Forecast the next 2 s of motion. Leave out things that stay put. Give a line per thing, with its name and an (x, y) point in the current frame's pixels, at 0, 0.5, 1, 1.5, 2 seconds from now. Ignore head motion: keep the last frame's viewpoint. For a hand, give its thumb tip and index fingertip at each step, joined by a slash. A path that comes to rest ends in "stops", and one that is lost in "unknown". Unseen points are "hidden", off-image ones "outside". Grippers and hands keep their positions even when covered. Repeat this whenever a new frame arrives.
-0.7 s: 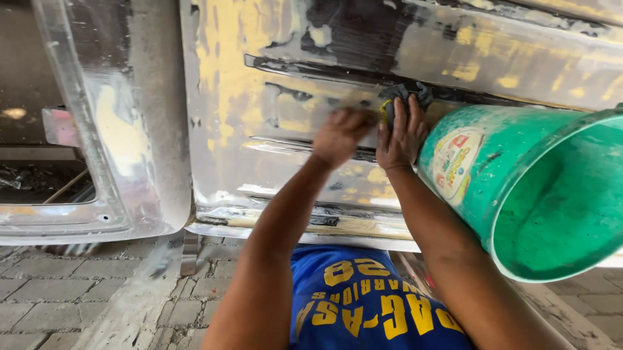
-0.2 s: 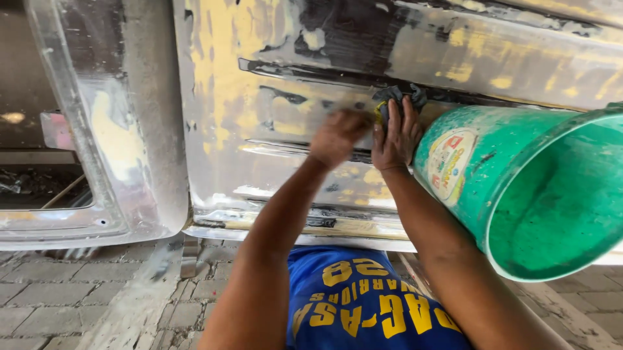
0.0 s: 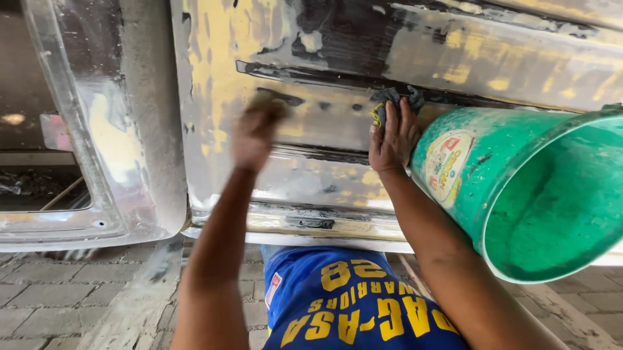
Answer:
small sanding pad: (274, 106) (268, 100) (288, 88) (273, 79) (281, 104)
left hand: (292, 122)/(296, 115) (282, 118)/(291, 106) (304, 103)/(308, 92) (294, 98)/(297, 90) (292, 127)/(298, 118)

